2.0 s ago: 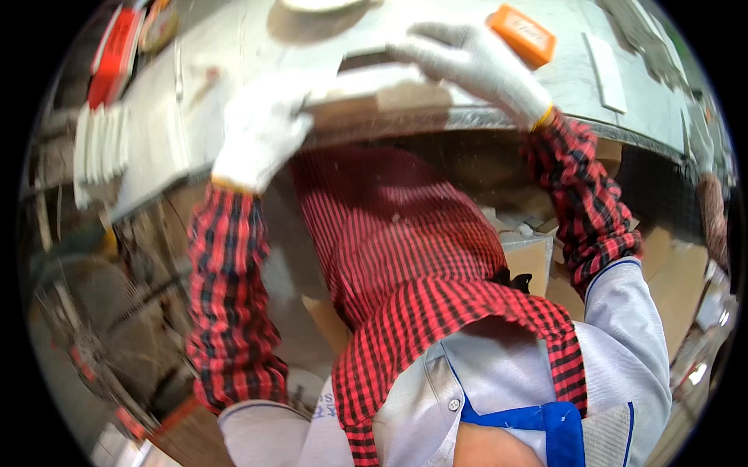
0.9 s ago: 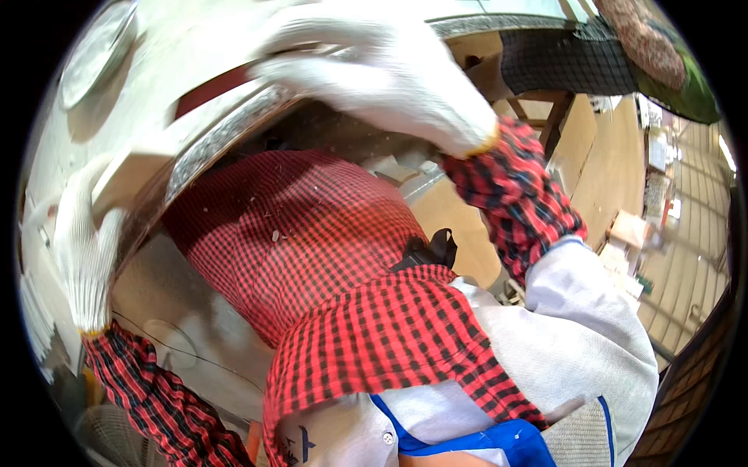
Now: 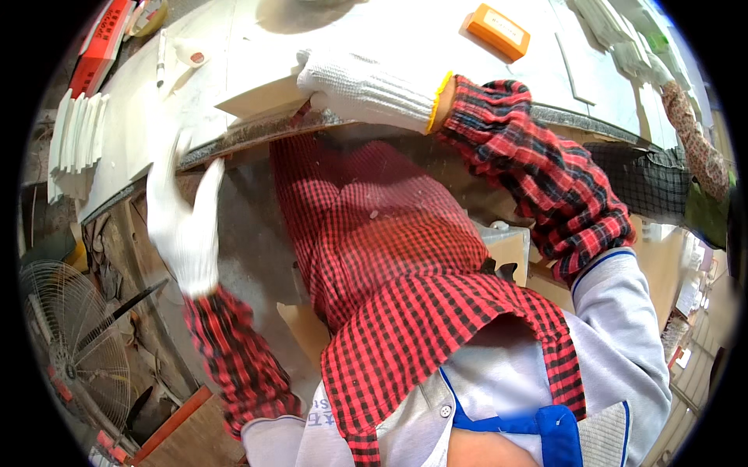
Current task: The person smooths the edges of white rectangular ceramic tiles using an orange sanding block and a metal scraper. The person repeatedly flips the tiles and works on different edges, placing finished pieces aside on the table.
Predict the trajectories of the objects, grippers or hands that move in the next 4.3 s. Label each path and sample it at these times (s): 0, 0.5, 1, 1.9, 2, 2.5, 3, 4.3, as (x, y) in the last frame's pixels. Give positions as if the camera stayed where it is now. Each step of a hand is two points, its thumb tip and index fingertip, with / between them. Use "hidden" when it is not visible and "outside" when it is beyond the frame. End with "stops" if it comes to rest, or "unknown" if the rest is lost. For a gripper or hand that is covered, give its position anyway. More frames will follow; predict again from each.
white rectangular tile: (267, 91) (262, 125) (292, 162) (347, 96) (327, 94) (356, 98) (371, 109) (369, 87)
metal scraper blade: (302, 112) hidden hidden (376, 120) (354, 121) (458, 88) (388, 82) (459, 90)
left hand: (207, 168)/(170, 134) (293, 331)/(282, 325) (298, 297)/(292, 298) (299, 244)/(277, 214) (274, 205)/(245, 171) (320, 121)/(316, 90) (314, 121)/(325, 89) (344, 112)/(333, 87)
right hand: (316, 92)/(305, 81) (328, 126)/(331, 121) (341, 182)/(332, 171) (392, 100)/(392, 96) (376, 101)/(378, 94) (484, 83)/(471, 70) (397, 68)/(400, 66) (460, 111)/(446, 114)

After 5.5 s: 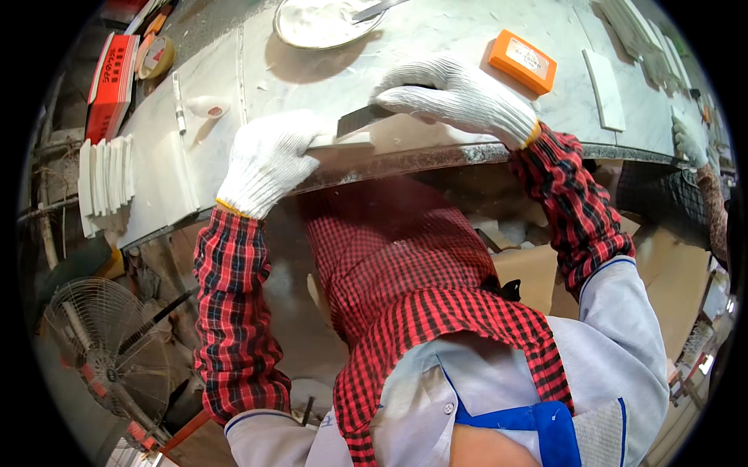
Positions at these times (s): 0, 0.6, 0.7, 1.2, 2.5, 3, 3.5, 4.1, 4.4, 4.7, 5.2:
white rectangular tile: (333, 139) (332, 145) (330, 146) (329, 143) (332, 135) (334, 140) (334, 145) (327, 139) (323, 136) (319, 133) (292, 167)
metal scraper blade: (362, 118) (353, 140) (351, 138) (422, 114) (347, 36) stops
orange sanding block: (522, 62) (522, 62) (522, 62) (522, 62) (406, 81) (383, 109) (361, 120) (327, 126) (338, 123) (553, 95) (406, 164)
left hand: (314, 152)/(324, 130) (312, 151)/(313, 133) (312, 150)/(312, 135) (320, 151)/(303, 143) (330, 149)/(318, 133) (324, 147)/(310, 135) (312, 154)/(310, 139) (311, 152)/(303, 139) (320, 150)/(304, 137) (318, 147)/(297, 134) (298, 179)/(279, 132)
right hand: (384, 103)/(377, 97) (368, 125)/(355, 114) (364, 126)/(348, 113) (443, 104)/(441, 94) (417, 112)/(387, 59) (398, 150)/(337, 112) (370, 149)/(323, 126) (366, 147)/(307, 131) (378, 146)/(316, 130) (553, 126)/(555, 77) (400, 188)/(398, 144)

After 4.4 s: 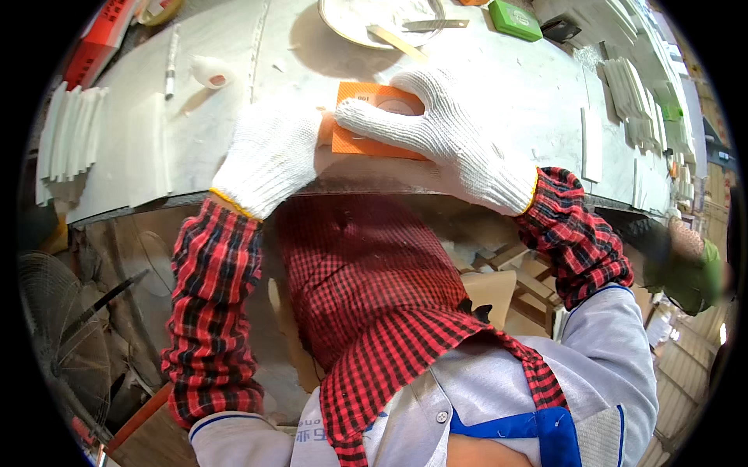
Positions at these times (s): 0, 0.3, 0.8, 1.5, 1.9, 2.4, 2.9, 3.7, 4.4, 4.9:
white rectangular tile: (339, 131) (336, 127) (305, 155) (465, 166) (511, 187) (526, 196) (533, 203) (514, 211) stops
orange sanding block: (380, 120) (563, 142) (423, 174) (512, 213) (526, 231) (536, 222) (533, 242) (538, 236) (520, 228) (534, 226)
left hand: (333, 145)/(318, 127) (332, 141)/(311, 122) (311, 170)/(297, 114) (470, 181)/(478, 142) (490, 191)/(535, 165) (507, 188)/(545, 170) (512, 194)/(551, 178) (496, 184)/(545, 186) (503, 192)/(545, 187) (503, 196)/(546, 188)
right hand: (407, 153)/(360, 121) (563, 168)/(571, 128) (418, 199)/(416, 156) (546, 222)/(510, 189) (562, 239)/(531, 204) (565, 224)/(545, 206) (558, 227)/(549, 220) (547, 225)/(541, 206) (534, 223)/(527, 211) (548, 225)/(546, 207)

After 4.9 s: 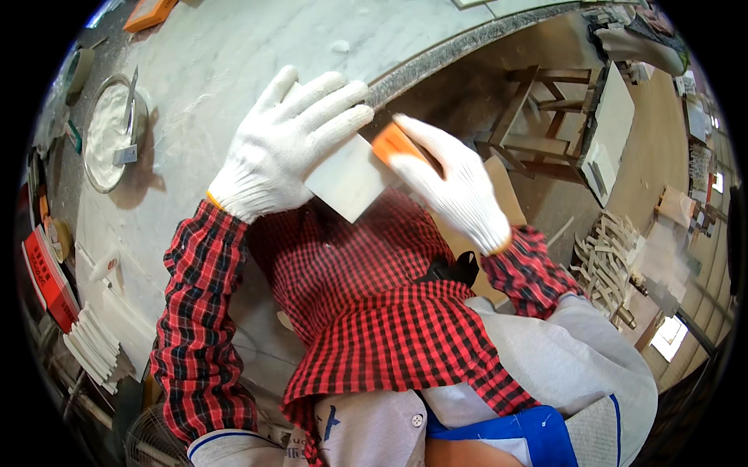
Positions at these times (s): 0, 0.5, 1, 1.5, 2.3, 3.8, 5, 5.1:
white rectangular tile: (345, 173) (338, 137) (230, 249) (263, 229) (281, 211) (265, 218) (431, 38) (427, 27)
orange sanding block: (400, 149) (476, 121) (310, 57) (332, 50) stops
left hand: (326, 156)/(365, 109) (323, 145)/(326, 86) (147, 281)/(231, 187) (177, 256)/(266, 183) (229, 216)/(202, 178) (218, 222)/(239, 163) (190, 244)/(173, 225) (229, 174)/(213, 141)
right hand: (397, 153)/(400, 117) (466, 121)/(475, 85) (248, 145)/(234, 64) (276, 175)/(269, 106) (326, 219)/(302, 212) (350, 233)/(355, 209) (438, 106)/(467, 44) (440, 93)/(464, 31)

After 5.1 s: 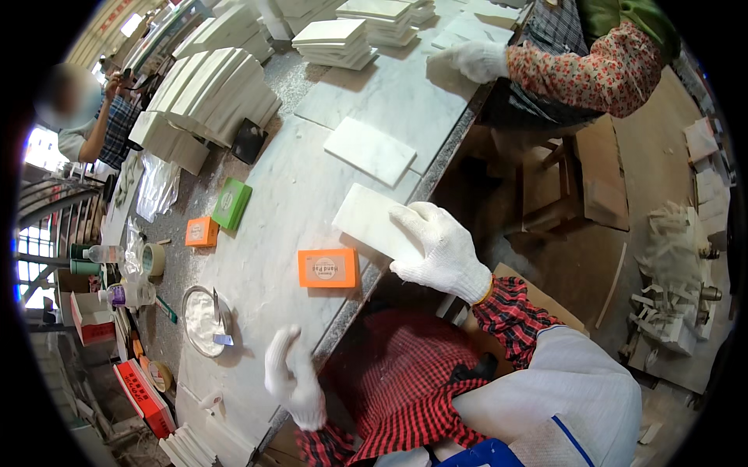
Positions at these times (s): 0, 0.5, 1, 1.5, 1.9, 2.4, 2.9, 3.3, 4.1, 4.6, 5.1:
white rectangular tile: (378, 223) (463, 204) (456, 167) (369, 155) (364, 161) stops
white rectangular tile: (369, 151) (376, 154) (360, 170) (338, 242) (340, 290) (329, 352) (295, 384) (287, 389) (281, 382) stops
metal scraper blade: (222, 341) (222, 341) (222, 341) (222, 341) (222, 341) (222, 341) (222, 341) (217, 343) (236, 321) (278, 353) (276, 357)
left hand: (297, 348)/(283, 332) (344, 149)/(367, 126) (331, 200)/(328, 151) (316, 283)/(297, 228) (325, 325)/(305, 277) (321, 377)/(282, 330) (277, 403)/(278, 381) (289, 404)/(277, 386) (273, 396)/(271, 378) stops
right hand: (404, 265)/(400, 213) (470, 250)/(485, 200) (460, 205)/(478, 159) (391, 179)/(384, 147) (342, 271)/(334, 240) (305, 317)/(316, 312) (265, 345)/(262, 322) (234, 355)/(217, 339) (244, 323)/(246, 309) (287, 345)/(287, 335) (282, 349)/(281, 337)

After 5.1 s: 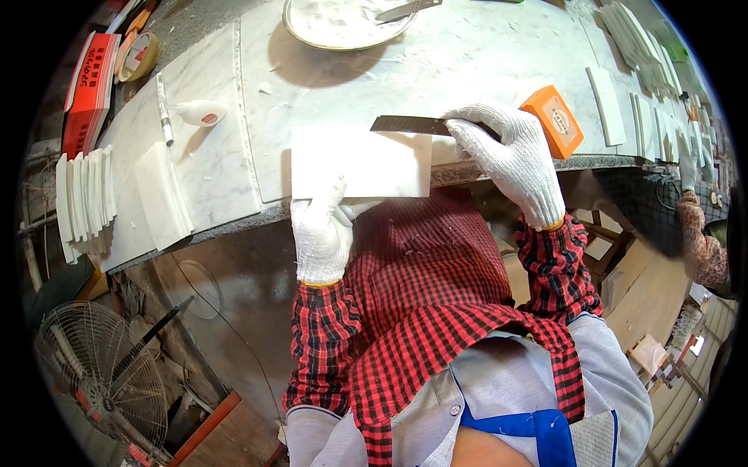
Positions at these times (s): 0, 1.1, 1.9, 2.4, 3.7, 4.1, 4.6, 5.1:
white rectangular tile: (361, 163) (327, 139) (344, 86) (340, 90) (317, 177) (281, 218) (279, 210) (318, 187)
metal scraper blade: (413, 125) (390, 69) (396, 40) (394, 40) (392, 22) (374, 38) stops
small white glue bottle: (201, 113) (201, 113) (201, 113) (201, 113) (201, 113) (201, 113) (205, 105) (392, 180)
left hand: (333, 172)/(335, 149) (300, 152)/(302, 125) (311, 99)/(321, 78) (310, 102)/(318, 81) (286, 196)/(294, 159) (263, 239)/(264, 205) (264, 227)/(265, 195) (297, 201)/(304, 170)
right hand: (457, 126)/(450, 114) (426, 67)/(414, 66) (446, 37)/(431, 35) (444, 28)/(429, 28) (426, 19)/(416, 11) (302, 104)/(300, 64) (215, 122)/(222, 89) (396, 165)/(398, 153)

